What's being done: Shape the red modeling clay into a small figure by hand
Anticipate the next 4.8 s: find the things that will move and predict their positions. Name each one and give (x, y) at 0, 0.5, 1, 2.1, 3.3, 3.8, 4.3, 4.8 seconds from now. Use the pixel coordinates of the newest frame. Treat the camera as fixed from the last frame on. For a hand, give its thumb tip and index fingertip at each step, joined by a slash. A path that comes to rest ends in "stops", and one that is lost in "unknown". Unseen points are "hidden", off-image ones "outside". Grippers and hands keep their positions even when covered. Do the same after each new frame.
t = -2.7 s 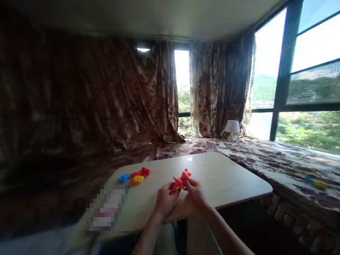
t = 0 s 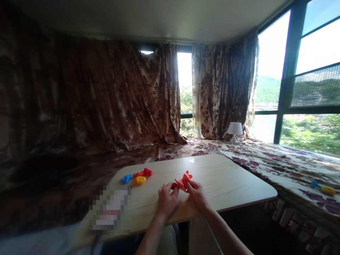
red figure: (184, 181) (184, 179) (177, 177) (177, 179) (174, 179) (171, 178) (168, 175) (171, 174)
left hand: (177, 186)/(179, 188) (180, 187)/(183, 187) (179, 189)/(182, 188) (180, 186)/(180, 192) (177, 184)/(180, 190) (175, 182)/(174, 184) (172, 182)/(173, 181) (175, 184)/(177, 180)
right hand: (185, 179)/(182, 188) (184, 178)/(180, 182) (178, 174)/(177, 180) (175, 174)/(176, 181) (175, 176)/(172, 182) (179, 176)/(177, 175) (171, 189)/(169, 187) (173, 183)/(172, 184)

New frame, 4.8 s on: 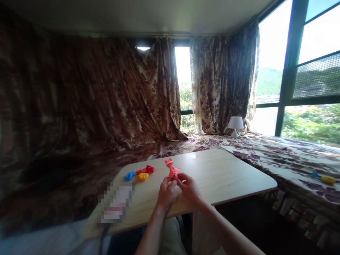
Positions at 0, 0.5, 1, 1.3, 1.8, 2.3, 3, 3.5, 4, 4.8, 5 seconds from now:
red figure: (172, 170) (174, 172) (167, 170) (165, 171) (169, 172) (169, 172) (171, 171) (172, 172) (175, 170) (179, 175) (180, 175)
left hand: (177, 179)/(178, 175) (176, 177)/(173, 170) (171, 176)/(170, 171) (169, 175)/(167, 171) (173, 177)/(169, 171) (172, 177)/(167, 172) (174, 177)/(169, 171) (175, 178)/(172, 174) (178, 178)/(180, 177) (181, 182)/(181, 177) (181, 182)/(182, 179)
right hand: (175, 178)/(174, 179) (175, 183)/(173, 184) (173, 185)/(171, 186) (173, 186)/(171, 185) (177, 178)/(176, 176) (174, 182)/(174, 183) (174, 181)/(175, 183) (176, 182)/(176, 183) (178, 180)/(176, 183) (181, 174)/(178, 174) (182, 173)/(179, 173)

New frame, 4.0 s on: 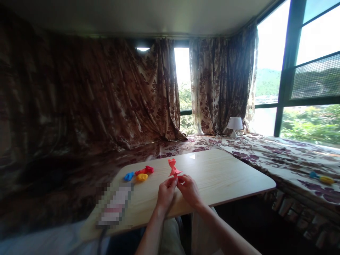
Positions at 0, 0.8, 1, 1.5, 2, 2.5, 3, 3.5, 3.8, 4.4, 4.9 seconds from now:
red figure: (174, 170) (179, 175) (179, 175) (179, 175) (176, 179) (176, 180) (176, 179) (176, 184) (176, 184) (173, 182) (176, 183)
left hand: (177, 179)/(179, 177) (180, 182)/(181, 178) (180, 182)/(181, 179) (173, 178)/(176, 178) (170, 176)/(174, 176) (173, 178)/(174, 177) (171, 175)/(174, 174) (173, 177)/(176, 179) (174, 178)/(177, 179) (169, 175)/(173, 176) (173, 178)/(176, 179)
right hand: (177, 180)/(175, 183) (180, 174)/(177, 175) (181, 174)/(178, 174) (182, 173)/(178, 173) (177, 180)/(174, 176) (178, 180)/(174, 178) (179, 178)/(177, 172) (180, 175)/(178, 182) (180, 175)/(179, 180) (179, 177)/(176, 181) (183, 173)/(183, 184)

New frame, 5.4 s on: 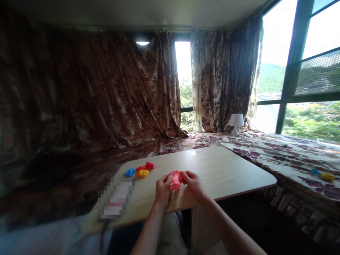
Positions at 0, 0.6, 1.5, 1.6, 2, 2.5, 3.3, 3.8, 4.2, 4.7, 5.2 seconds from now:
red figure: (176, 180) (177, 181) (177, 182) (178, 182) (172, 180) (181, 175) (186, 172) (184, 172) (183, 172) (185, 172) (187, 170)
left hand: (174, 174)/(176, 174) (175, 175)/(177, 174) (175, 174)/(178, 175) (175, 174)/(178, 175) (169, 171)/(172, 173) (179, 180)/(181, 183) (185, 183)/(185, 181) (184, 180)/(185, 182) (183, 179)/(185, 179) (183, 179)/(182, 180) (183, 180)/(180, 178)
right hand: (181, 171)/(182, 181) (180, 171)/(181, 181) (181, 170)/(182, 180) (182, 170)/(180, 178) (176, 182)/(171, 174) (181, 171)/(179, 175) (188, 168)/(184, 171) (185, 169)/(182, 173) (184, 170)/(182, 173) (185, 169)/(183, 174) (188, 167)/(185, 170)

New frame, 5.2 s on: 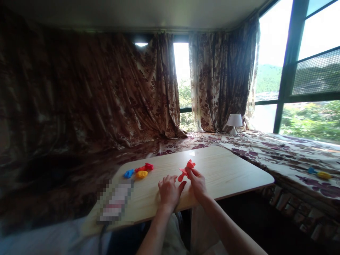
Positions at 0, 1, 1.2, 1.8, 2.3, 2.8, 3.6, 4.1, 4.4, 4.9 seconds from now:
red figure: (186, 170) (185, 171) (182, 172) (177, 175) (177, 175) (176, 176) (173, 174) (169, 170) (171, 169) (171, 172)
left hand: (181, 181)/(179, 178) (181, 180)/(182, 181) (181, 185)/(180, 181) (175, 188)/(174, 187) (175, 189)/(174, 186) (175, 188)/(174, 187) (173, 180)/(173, 177) (170, 177)/(170, 173) (171, 177)/(171, 172) (171, 175)/(173, 172)
right hand: (186, 168)/(183, 171) (185, 169)/(183, 172) (183, 170)/(180, 173) (177, 173)/(175, 177) (178, 174)/(176, 177) (177, 174)/(176, 179) (179, 174)/(177, 171) (174, 175)/(175, 178) (173, 176)/(172, 176) (172, 178)/(172, 182)

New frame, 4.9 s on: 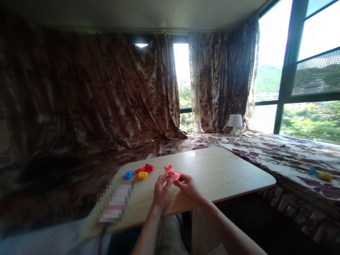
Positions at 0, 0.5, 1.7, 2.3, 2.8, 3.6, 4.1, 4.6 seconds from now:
right hand: (173, 180)/(173, 183) (172, 180)/(172, 183) (174, 181)/(172, 177) (174, 180)/(173, 182) (174, 176)/(175, 177) (175, 177)/(176, 179) (176, 176)/(175, 177) (177, 177)/(175, 180)

